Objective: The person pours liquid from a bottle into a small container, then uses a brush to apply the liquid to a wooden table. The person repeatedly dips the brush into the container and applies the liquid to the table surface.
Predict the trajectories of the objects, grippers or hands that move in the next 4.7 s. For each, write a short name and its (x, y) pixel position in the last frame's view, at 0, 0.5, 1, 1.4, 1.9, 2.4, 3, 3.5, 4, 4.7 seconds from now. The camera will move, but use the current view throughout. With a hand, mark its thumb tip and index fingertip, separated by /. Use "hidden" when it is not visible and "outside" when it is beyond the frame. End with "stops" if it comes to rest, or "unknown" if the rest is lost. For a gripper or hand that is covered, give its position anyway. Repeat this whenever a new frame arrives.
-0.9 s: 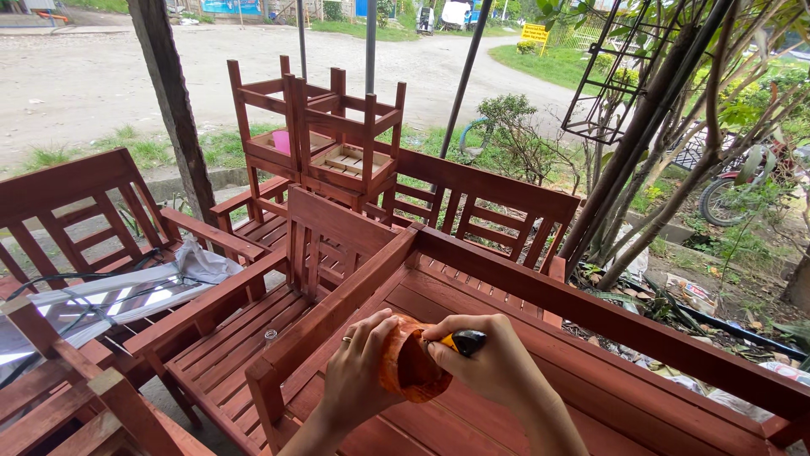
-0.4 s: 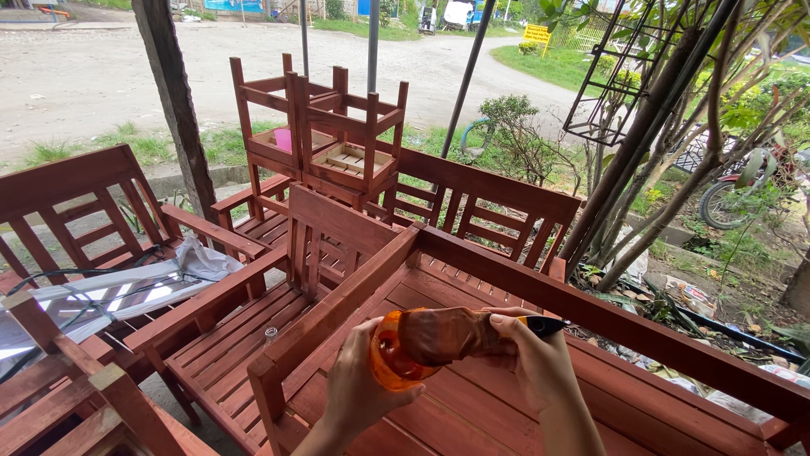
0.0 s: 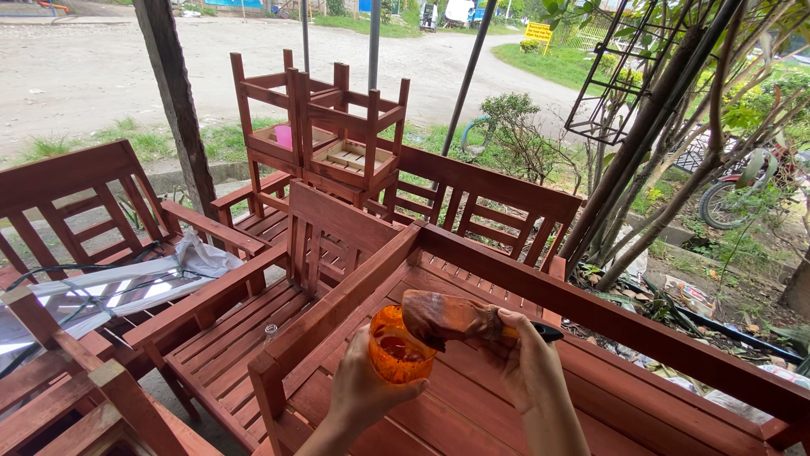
orange plastic cup: (400, 348) (400, 356) (377, 361) (370, 362) (368, 363) (377, 371) (391, 371) (427, 362) (447, 370) (447, 372)
paintbrush with black and yellow handle: (478, 323) (471, 328) (390, 278) (391, 266) (411, 250) (440, 222) (428, 240) (422, 235) (513, 292) (459, 280)
left hand: (422, 383)/(386, 329) (424, 390)/(385, 335) (397, 401)/(363, 344) (392, 400)/(349, 343) (388, 403)/(351, 344) (397, 410)/(360, 345) (407, 407)/(370, 346) (440, 414)/(400, 335) (456, 423)/(428, 338) (458, 412)/(431, 339)
right hand: (506, 313)/(492, 314) (495, 316)/(485, 315) (396, 268)/(394, 264) (388, 264)/(385, 260) (406, 247)/(405, 242) (437, 216)/(438, 212) (428, 235)/(425, 231) (416, 232)/(417, 227) (510, 299)/(511, 284) (455, 289)/(453, 277)

